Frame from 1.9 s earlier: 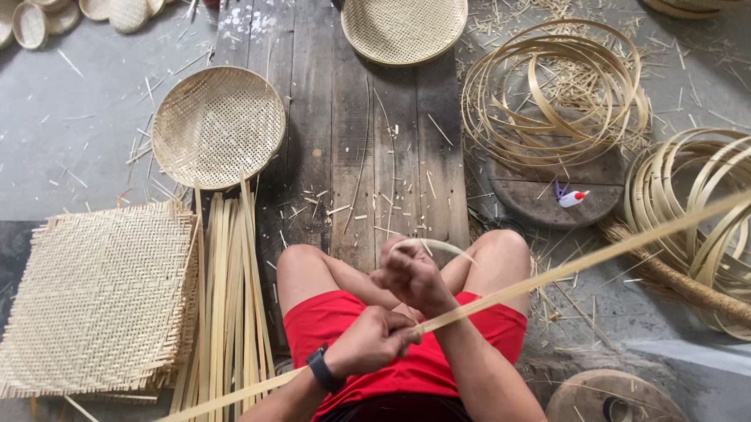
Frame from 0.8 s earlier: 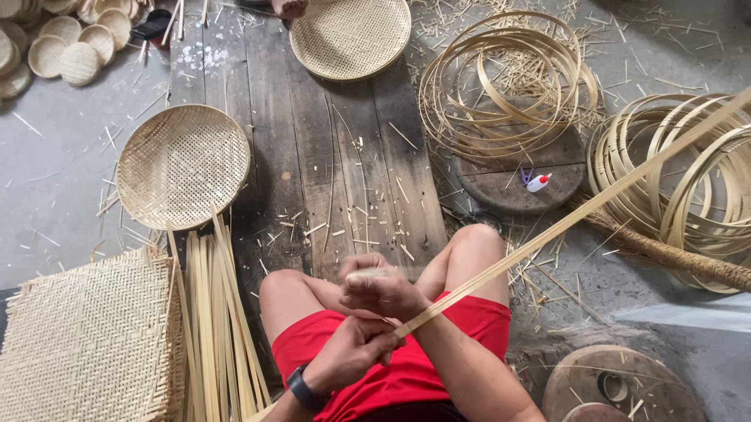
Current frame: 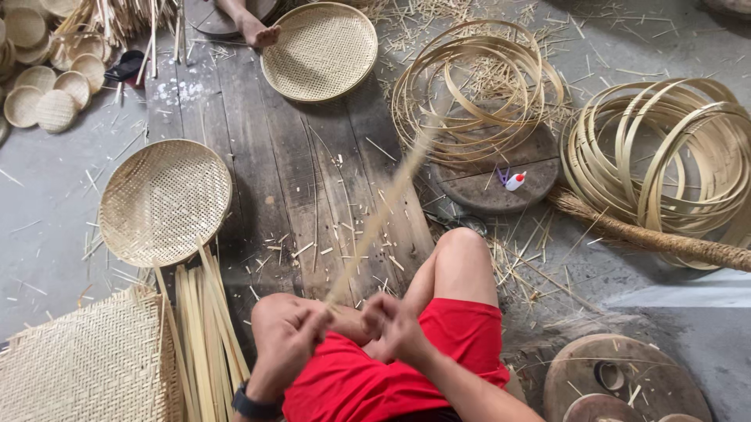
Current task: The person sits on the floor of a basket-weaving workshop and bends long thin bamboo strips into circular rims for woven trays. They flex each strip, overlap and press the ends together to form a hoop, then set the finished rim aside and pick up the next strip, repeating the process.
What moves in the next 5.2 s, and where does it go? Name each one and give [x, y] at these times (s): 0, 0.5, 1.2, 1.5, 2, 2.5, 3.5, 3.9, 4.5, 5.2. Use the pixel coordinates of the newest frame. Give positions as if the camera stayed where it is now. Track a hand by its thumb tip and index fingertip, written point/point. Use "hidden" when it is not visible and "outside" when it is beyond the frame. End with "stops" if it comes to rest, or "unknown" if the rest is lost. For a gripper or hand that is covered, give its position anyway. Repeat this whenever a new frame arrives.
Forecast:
long wide bamboo strip: [352, 264] [360, 265] [401, 311] [349, 281] [347, 274] [322, 294] [317, 8] [338, 215] [336, 252] [321, 255]
thin bamboo binding strip: [258, 259] [261, 245] [278, 263] [284, 270] [378, 243] [364, 206] [317, 173] [296, 158] [258, 242] [392, 301]
left hand: [325, 316]/[335, 324] [332, 319]/[338, 317] [380, 331]/[385, 331] [339, 306]/[345, 291] [353, 290]/[347, 269] [392, 264]/[399, 234] [332, 268]/[309, 238] [305, 270]/[308, 265] [324, 271]/[326, 279] [325, 272]/[316, 263]
right hand: [364, 302]/[365, 313] [335, 312]/[334, 305] [335, 287]/[339, 297] [349, 303]/[349, 295] [352, 278]/[342, 274] [396, 250]/[372, 254] [292, 65]/[289, 74] [299, 263]/[297, 261] [334, 272]/[338, 273] [357, 258]/[349, 278]

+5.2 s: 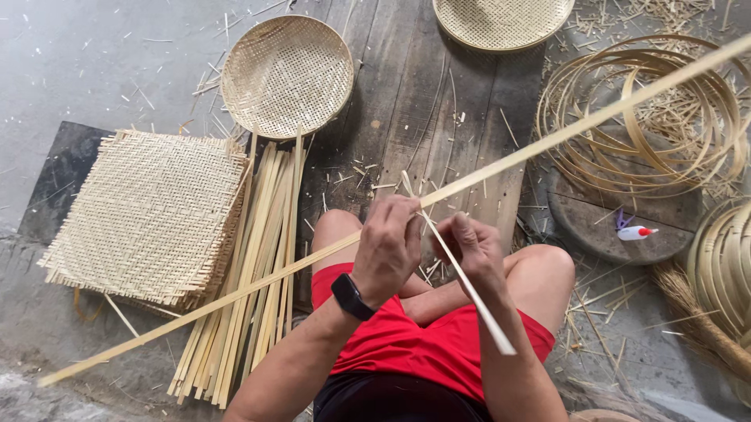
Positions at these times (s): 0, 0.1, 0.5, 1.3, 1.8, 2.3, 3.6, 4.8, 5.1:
long wide bamboo strip: [425, 202] [434, 211] [419, 208] [454, 248] [465, 243] [510, 240] [410, 277] [423, 283] [437, 278]
thin bamboo binding strip: [464, 278] [462, 294] [420, 278] [456, 224] [524, 215] [629, 218] hidden [460, 312] [465, 323]
left hand: [420, 219]/[416, 207] [424, 224]/[423, 212] [404, 214]/[407, 208] [452, 259]/[435, 258] [438, 260]/[433, 259] [425, 261]/[420, 248] [76, 123]/[89, 108] [449, 249]/[440, 259] [448, 266]/[438, 284]
right hand: [452, 221]/[433, 235] [440, 226]/[430, 245] [421, 299]/[432, 320] [459, 191]/[455, 195] [491, 200]/[480, 195] [566, 227]/[553, 226] [745, 224]/outside [496, 268]/[467, 252] [487, 283]/[462, 268]

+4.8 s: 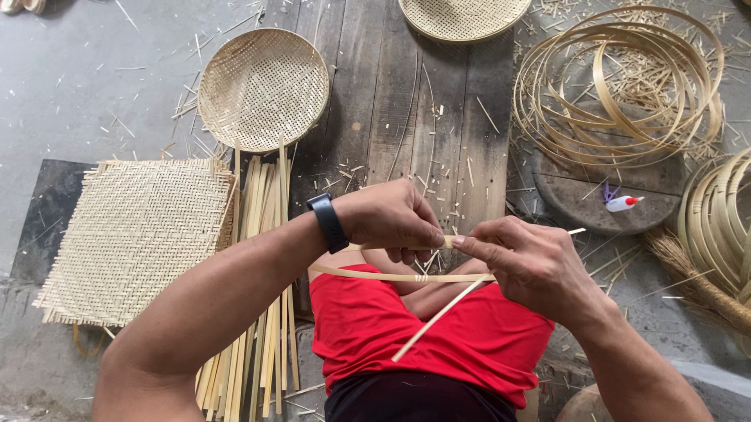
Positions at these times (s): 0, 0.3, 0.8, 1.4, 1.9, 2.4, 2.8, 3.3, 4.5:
long wide bamboo strip: [419, 277] [432, 270] [481, 258] [484, 202] [453, 147] [444, 148] [458, 161] [497, 190] [512, 247]
thin bamboo binding strip: [458, 300] [463, 310] [496, 288] [604, 215] [455, 223] [454, 232] [460, 235] hidden [474, 160]
left hand: [440, 239]/[433, 251] [441, 256]/[433, 275] [421, 263]/[436, 277] [381, 248]/[394, 253] [412, 227]/[426, 220] [407, 223]/[422, 217] [412, 229]/[424, 229] [432, 252]/[440, 259] [462, 293]/[461, 299]
right hand: [488, 252]/[457, 240] [481, 268]/[454, 256] [529, 270]/[521, 247] [655, 204]/[605, 193] [476, 238]/[482, 235] [483, 244]/[486, 242] [493, 244]/[495, 246] [453, 227]/[453, 227] [447, 214]/[438, 220]

